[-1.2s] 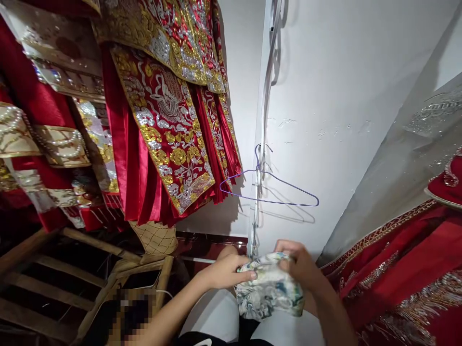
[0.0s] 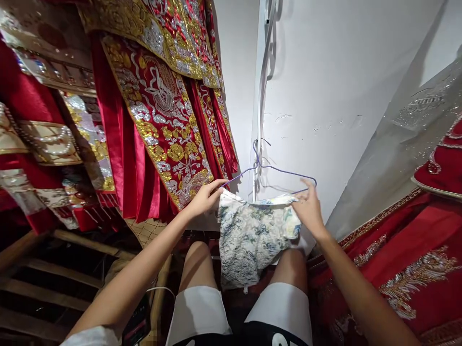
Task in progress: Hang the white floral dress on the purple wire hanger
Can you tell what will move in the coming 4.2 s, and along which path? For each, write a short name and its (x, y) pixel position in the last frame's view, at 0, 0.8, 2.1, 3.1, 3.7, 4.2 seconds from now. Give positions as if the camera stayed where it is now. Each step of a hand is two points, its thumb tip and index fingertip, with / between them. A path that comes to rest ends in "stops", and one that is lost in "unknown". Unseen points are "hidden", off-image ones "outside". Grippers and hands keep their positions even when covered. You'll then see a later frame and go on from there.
white floral dress: (254, 234) (263, 231) (247, 214) (250, 224) (263, 219) (260, 223)
purple wire hanger: (263, 180) (260, 176) (274, 167) (261, 179) stops
left hand: (223, 189)/(229, 181) (229, 176)/(231, 177) (213, 203)/(225, 204) (242, 252)/(229, 240) (256, 260)/(256, 266) (255, 217)/(258, 211)
right hand: (292, 201)/(298, 180) (305, 191)/(290, 194) (291, 200)/(300, 177) (261, 248)/(260, 261) (258, 231)/(256, 238) (268, 186)/(263, 193)

